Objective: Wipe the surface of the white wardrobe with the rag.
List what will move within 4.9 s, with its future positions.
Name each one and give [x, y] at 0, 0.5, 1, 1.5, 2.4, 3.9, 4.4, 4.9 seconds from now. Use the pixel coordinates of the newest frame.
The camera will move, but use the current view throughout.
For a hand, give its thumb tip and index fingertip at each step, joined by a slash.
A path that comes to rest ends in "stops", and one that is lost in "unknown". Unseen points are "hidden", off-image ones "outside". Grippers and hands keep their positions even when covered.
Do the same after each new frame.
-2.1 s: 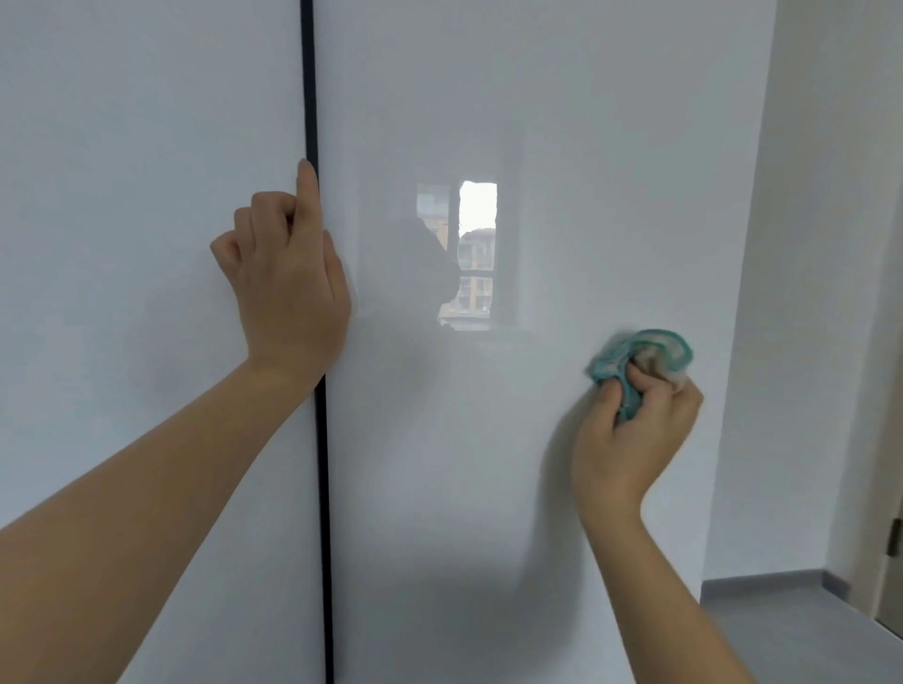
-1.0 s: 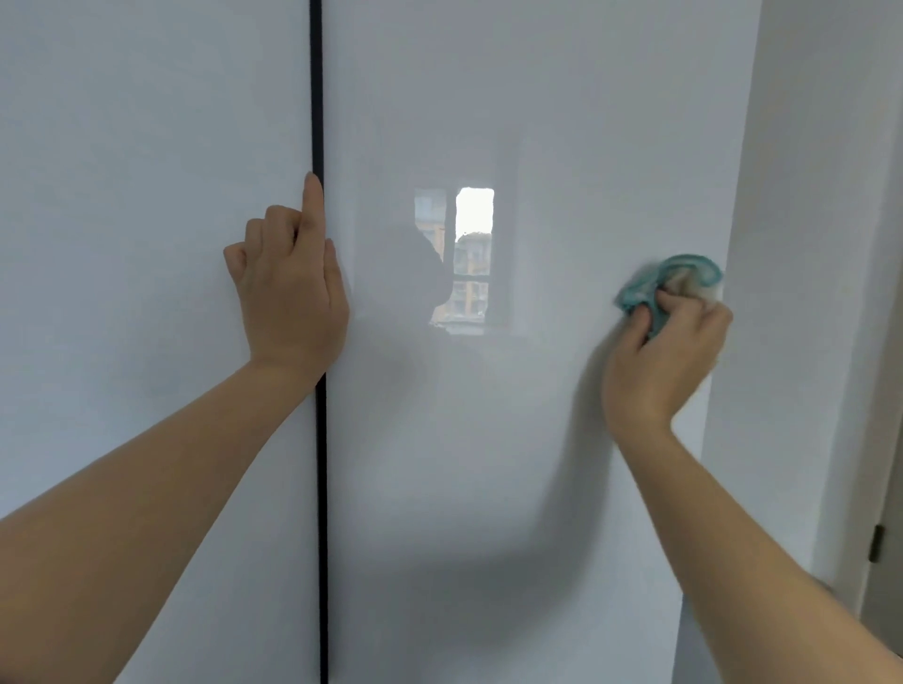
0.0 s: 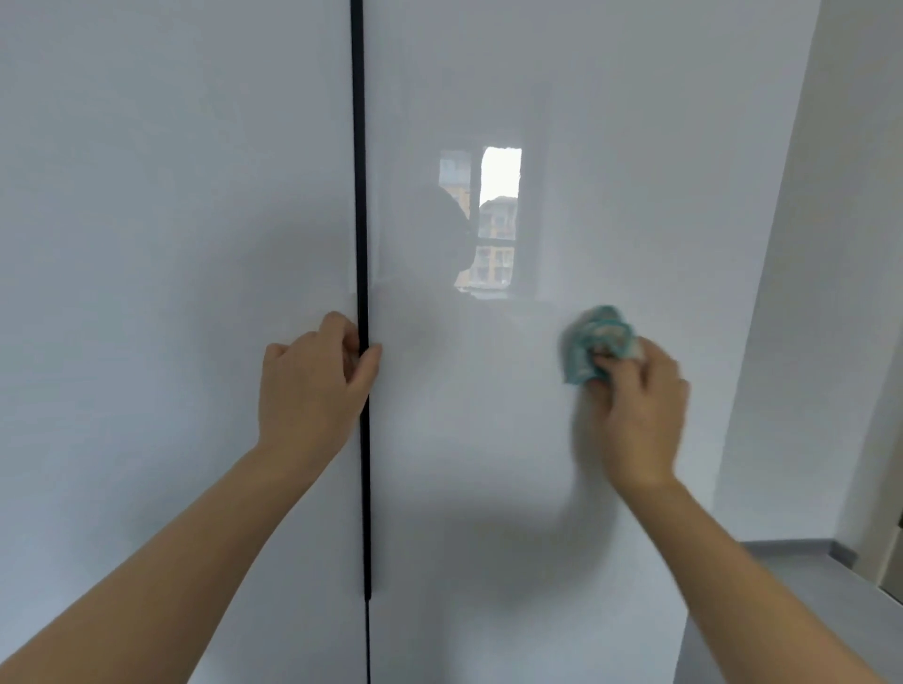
white rag with teal trim: [600, 344] [690, 412] [447, 418] [392, 443] [708, 455] [382, 504] [461, 536] [704, 518]
left hand: [370, 342]/[356, 351] [359, 345]/[346, 371] [359, 342]/[344, 369] [362, 342]/[346, 368] [335, 498]/[371, 465] [315, 557]/[334, 530] [331, 585]/[359, 552] [339, 587]/[366, 547]
right hand: [589, 380]/[592, 357] [661, 428]/[677, 418] [443, 454]/[443, 438] [414, 465]/[405, 458] [693, 491]/[701, 462] [401, 515]/[390, 508] [478, 556]/[472, 541] [702, 556]/[704, 533]

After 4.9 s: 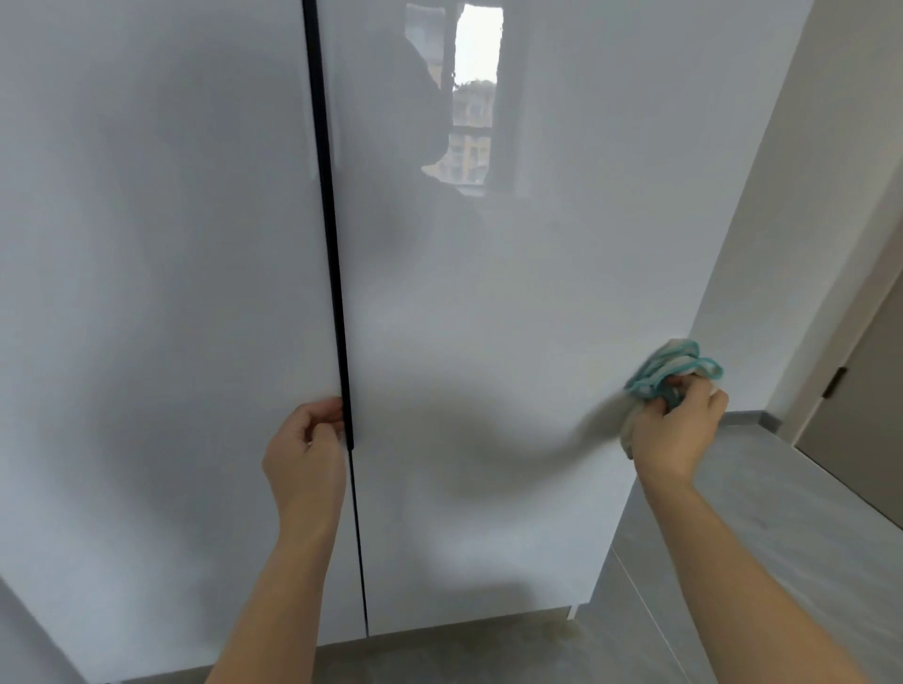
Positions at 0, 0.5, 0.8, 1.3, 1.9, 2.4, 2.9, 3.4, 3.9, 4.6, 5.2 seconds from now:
white rag with teal trim: [672, 371] [496, 422] [403, 431] [452, 447] [630, 440] [605, 468] [413, 433] [379, 465] [399, 469] [392, 484] [398, 553]
left hand: [320, 436]/[345, 401] [310, 445]/[341, 404] [312, 440]/[342, 400] [325, 441]/[345, 401] [340, 445]/[341, 400] [328, 441]/[343, 398] [315, 454]/[340, 408] [368, 453]/[362, 461] [361, 461]/[362, 465] [360, 481]/[355, 487] [363, 559]/[361, 561]
right hand: [666, 403]/[669, 384] [477, 445]/[487, 423] [383, 464]/[392, 433] [457, 477]/[452, 454] [628, 469]/[633, 451] [593, 470]/[602, 466] [398, 465]/[405, 439] [401, 476]/[390, 459] [414, 488]/[450, 494] [423, 482]/[428, 485] [424, 545]/[431, 554]

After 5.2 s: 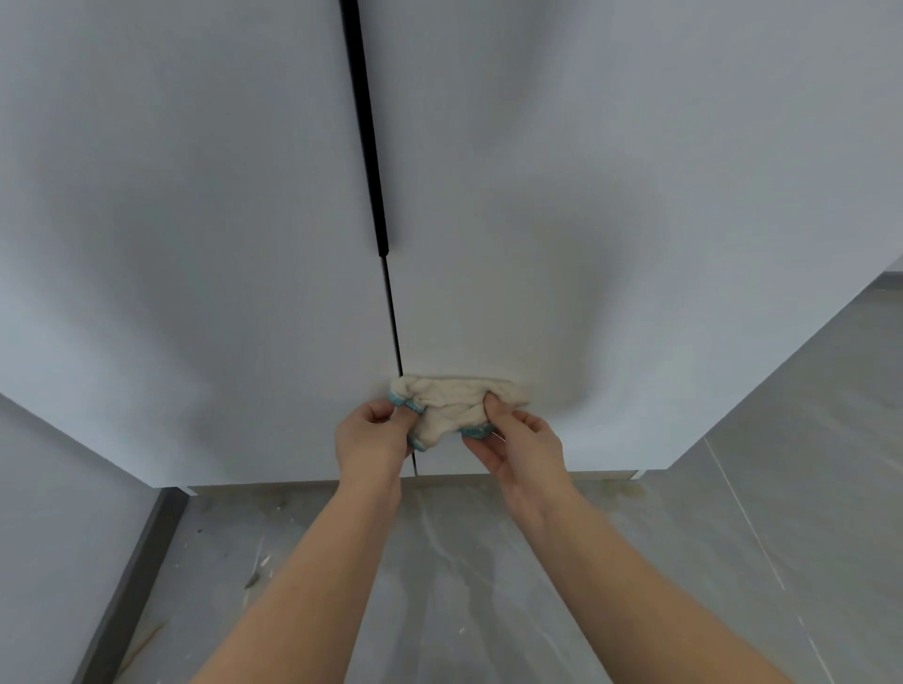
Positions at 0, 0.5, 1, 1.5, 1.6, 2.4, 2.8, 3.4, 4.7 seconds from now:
white rag with teal trim: [453, 405] [452, 455] [452, 483] [481, 484] [487, 482] [531, 414] [551, 359] [622, 197] hidden
left hand: [410, 406]/[407, 409] [420, 459]/[416, 460] [426, 481]/[422, 486] [461, 482]/[459, 484] [468, 483]/[463, 485] [496, 414]/[498, 412] [506, 356]/[506, 359] [557, 191]/[551, 193] unknown
right hand: [487, 398]/[493, 409] [474, 449]/[487, 450] [465, 483]/[476, 486] [495, 485]/[500, 484] [501, 484]/[507, 484] [562, 408]/[573, 414] [597, 344]/[610, 359] [698, 180]/[723, 196] unknown

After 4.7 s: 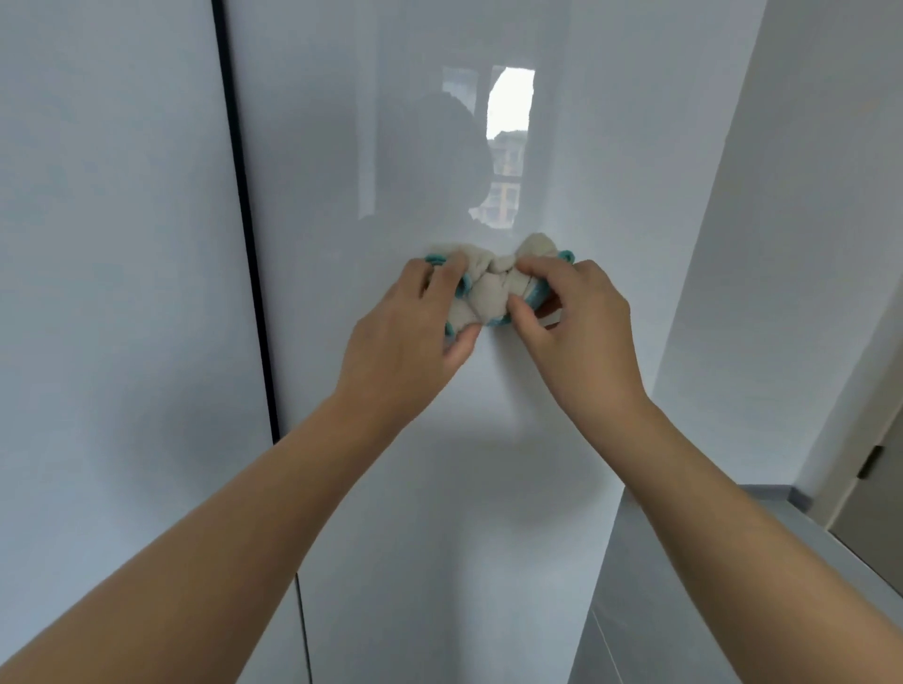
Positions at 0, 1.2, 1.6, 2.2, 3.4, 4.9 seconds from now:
white rag with teal trim: [494, 282] [505, 611] [503, 674] outside [564, 640] outside
left hand: [468, 323]/[453, 267] [447, 630]/[463, 624] outside outside outside/[515, 668] outside
right hand: [513, 297]/[518, 259] [519, 636]/[517, 639] outside outside [581, 640]/[580, 638] outside

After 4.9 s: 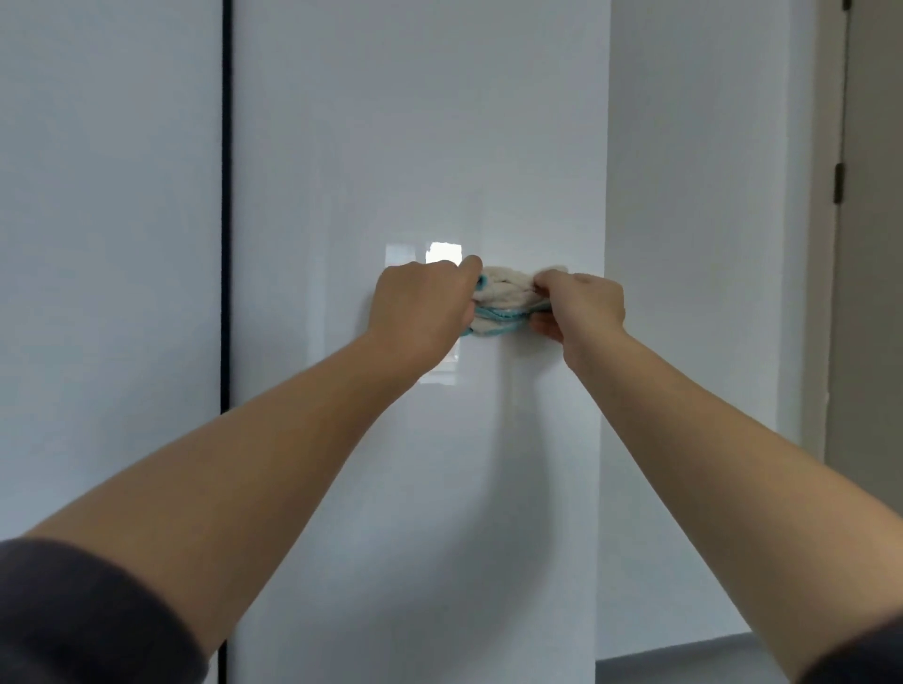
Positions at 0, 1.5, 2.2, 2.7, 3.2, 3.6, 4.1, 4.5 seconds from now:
white rag with teal trim: [505, 299] outside outside outside outside outside outside outside
left hand: [450, 289]/[456, 280] outside outside outside outside outside outside outside
right hand: [545, 282]/[546, 294] outside/[601, 621] outside/[609, 623] [589, 669]/[627, 617] [605, 606]/[594, 610] [609, 624]/[603, 630] outside outside

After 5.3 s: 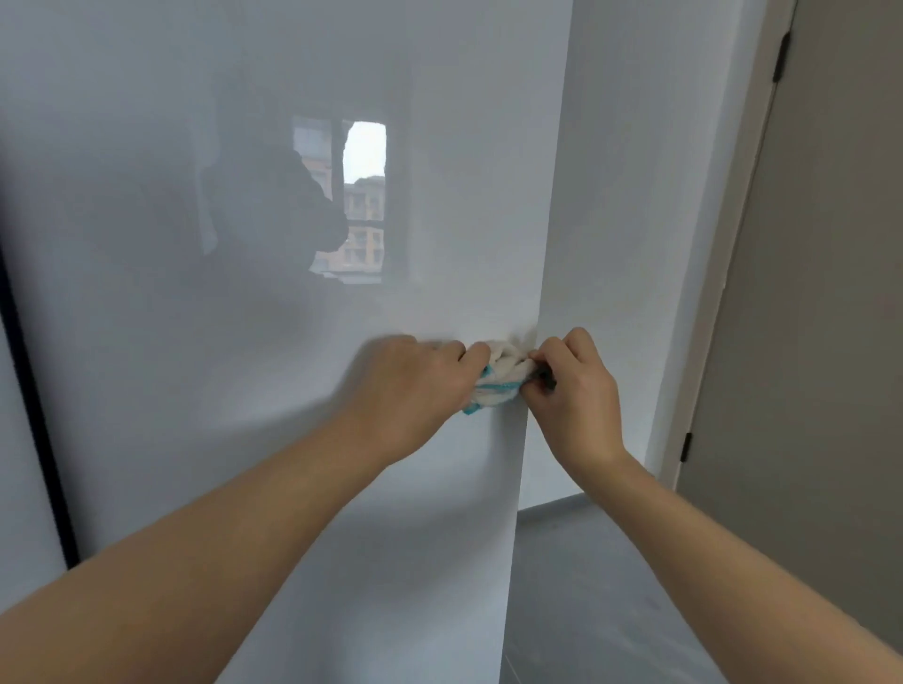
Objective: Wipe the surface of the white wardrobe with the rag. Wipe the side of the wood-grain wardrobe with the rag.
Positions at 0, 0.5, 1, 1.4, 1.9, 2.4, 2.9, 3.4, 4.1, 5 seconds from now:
white rag with teal trim: [502, 374] [361, 122] [324, 357] [449, 73] [529, 195] [573, 207] outside outside outside outside
left hand: [425, 399]/[444, 373] [285, 107]/[281, 95] [264, 361]/[271, 339] [366, 63]/[379, 39] [486, 165]/[491, 172] [520, 195]/[533, 197] outside outside outside outside
right hand: [540, 379]/[544, 378] [421, 136]/[410, 118] [364, 368]/[348, 336] [497, 111]/[491, 63] [545, 234]/[542, 189] [618, 246]/[589, 192] outside outside outside outside

